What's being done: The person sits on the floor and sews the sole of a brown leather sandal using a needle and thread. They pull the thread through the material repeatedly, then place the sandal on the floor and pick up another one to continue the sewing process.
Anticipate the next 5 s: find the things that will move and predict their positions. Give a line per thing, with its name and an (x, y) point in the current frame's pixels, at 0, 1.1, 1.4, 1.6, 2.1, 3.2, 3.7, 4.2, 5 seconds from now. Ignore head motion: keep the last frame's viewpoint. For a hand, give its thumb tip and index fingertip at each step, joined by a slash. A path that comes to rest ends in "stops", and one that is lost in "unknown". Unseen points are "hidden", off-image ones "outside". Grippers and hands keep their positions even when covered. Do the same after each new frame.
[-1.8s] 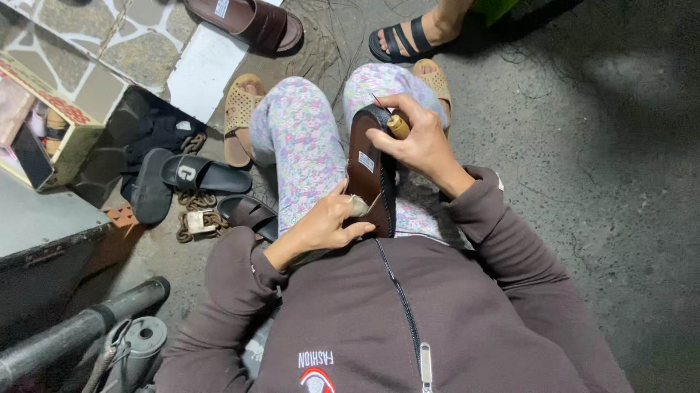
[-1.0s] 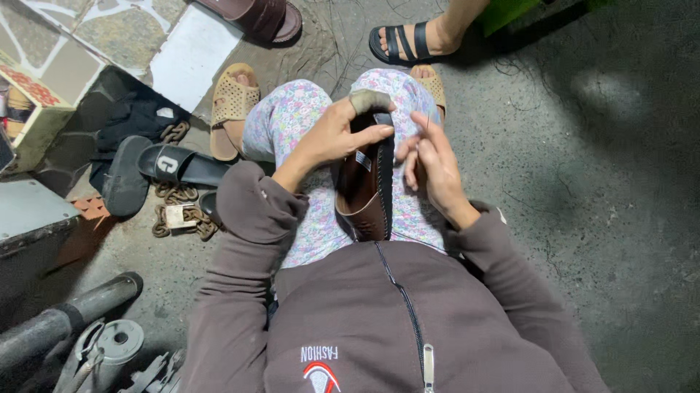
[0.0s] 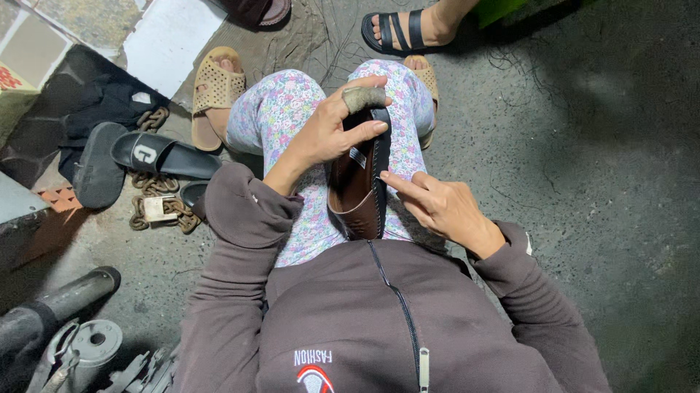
right hand: (404, 195)/(382, 175) (419, 188)/(385, 171) (416, 179)/(384, 169) (416, 175)/(384, 170) (408, 190)/(373, 170) (408, 188)/(376, 172) (414, 183)/(382, 169) (402, 175)/(377, 173) (393, 183)/(370, 173)

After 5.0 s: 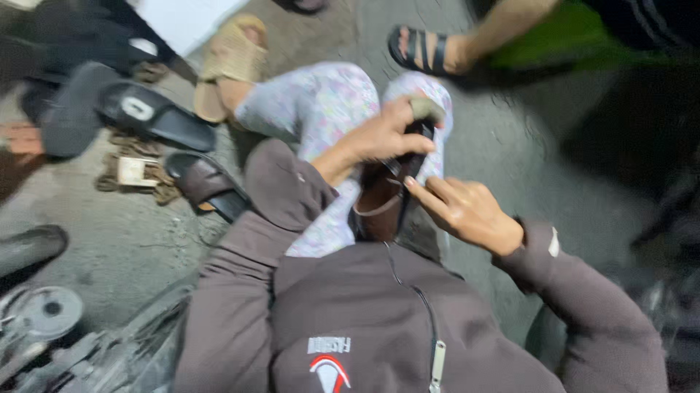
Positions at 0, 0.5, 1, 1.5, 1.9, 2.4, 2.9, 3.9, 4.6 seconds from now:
wooden-handled sewing awl: hidden (415, 194) (434, 207) (429, 204) (429, 204) (429, 204) (429, 204) (425, 193) (410, 198)
dark sewing thread: hidden hidden hidden (372, 20) outside outside outside (396, 114) (392, 172)
left hand: (437, 150)/(443, 126) (401, 138)/(406, 127) (376, 149)/(388, 133) (380, 143)/(381, 130) (373, 157)/(372, 149) (393, 128)/(378, 128) (360, 32)/outside (351, 133)/(362, 125) (384, 199)/(385, 188)
right hand: (428, 197)/(409, 184) (432, 210)/(411, 190) (450, 177)/(441, 159) (379, 32)/(373, 36) (360, 9)/outside outside outside (434, 167)/(433, 157) (435, 201)/(418, 189)

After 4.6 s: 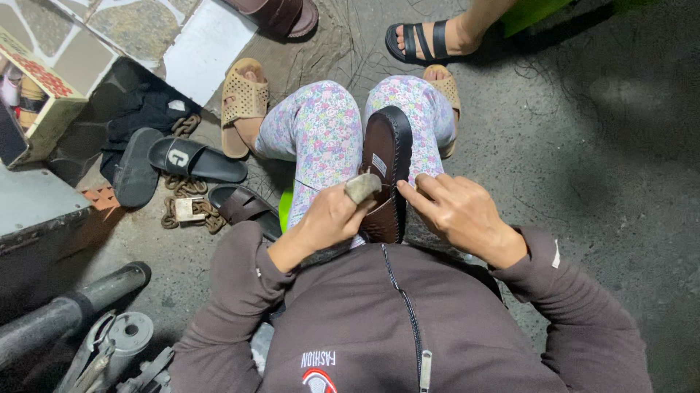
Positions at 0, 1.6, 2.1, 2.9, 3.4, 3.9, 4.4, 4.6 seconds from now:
wooden-handled sewing awl: (416, 193) (575, 180) (589, 168) (623, 137) (528, 156) (444, 154) (463, 138) (428, 147)
dark sewing thread: (369, 175) (423, 191) (427, 183) (439, 162) (422, 168) (390, 177) (425, 159) (420, 160)
left hand: (371, 201)/(371, 190) (84, 166)/(85, 155) unknown
right hand: (419, 195)/(401, 185) (555, 175)/(553, 173) unknown

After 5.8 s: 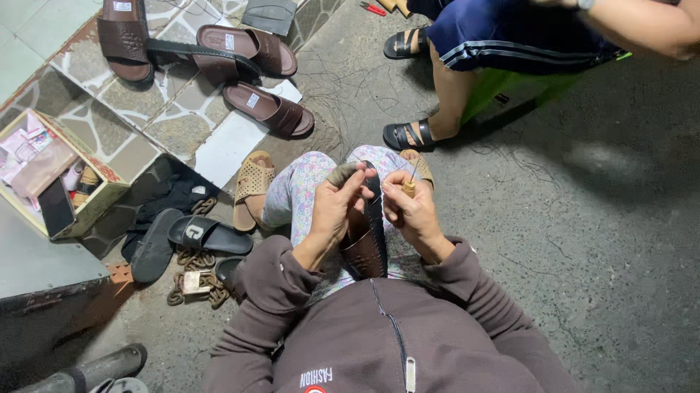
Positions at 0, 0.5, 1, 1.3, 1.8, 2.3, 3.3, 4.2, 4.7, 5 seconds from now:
wooden-handled sewing awl: (408, 189) (402, 189) (411, 182) (403, 181) (406, 180) (408, 180) (413, 183) (613, 195) outside outside
dark sewing thread: (377, 193) (372, 192) (375, 182) (372, 182) (374, 180) (377, 180) hidden (454, 202) (606, 237) (645, 217)
left hand: (362, 171)/(365, 165) (364, 172)/(367, 168) (369, 176)/(370, 175) (375, 183)/(375, 184) (378, 186)/(379, 186) (379, 187)/(379, 184) (379, 185)/(380, 184) (399, 238)/(401, 239) (383, 256)/(388, 254) (331, 230)/(352, 209)
right hand: (384, 185)/(384, 185) (379, 188)/(379, 187) (385, 179)/(384, 172) (376, 180)/(376, 174) (378, 180)/(379, 177) (379, 179)/(380, 176) (387, 177)/(386, 172) (570, 173)/(562, 166) outside outside

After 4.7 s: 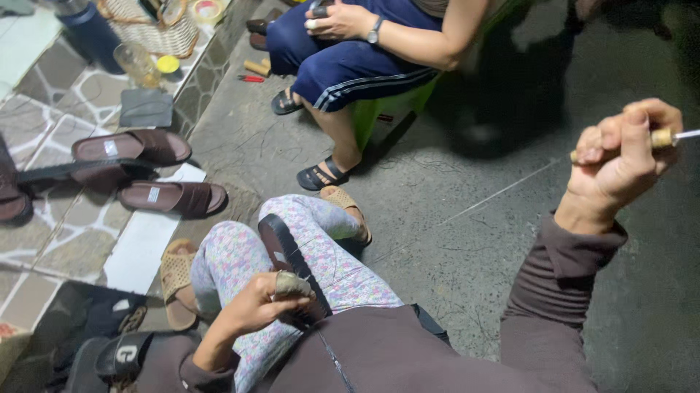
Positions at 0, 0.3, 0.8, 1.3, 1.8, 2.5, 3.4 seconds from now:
wooden-handled sewing awl: (654, 140) (575, 151) (401, 183) hidden hidden hidden hidden
dark sewing thread: (465, 211) (485, 185) (290, 231) (265, 293) (281, 275) stops
left hand: (306, 301)/(311, 296) (248, 297)/(262, 269) (90, 275)/(82, 268) (7, 371)/outside (287, 237)/(281, 215) (289, 241)/(279, 216) (291, 242)/(280, 215)
right hand: (636, 108)/(636, 117) (584, 125)/(587, 143) (378, 183)/(371, 181) (317, 260)/(302, 246) (312, 265)/(289, 258) (316, 261)/(291, 256) (317, 250)/(295, 252)

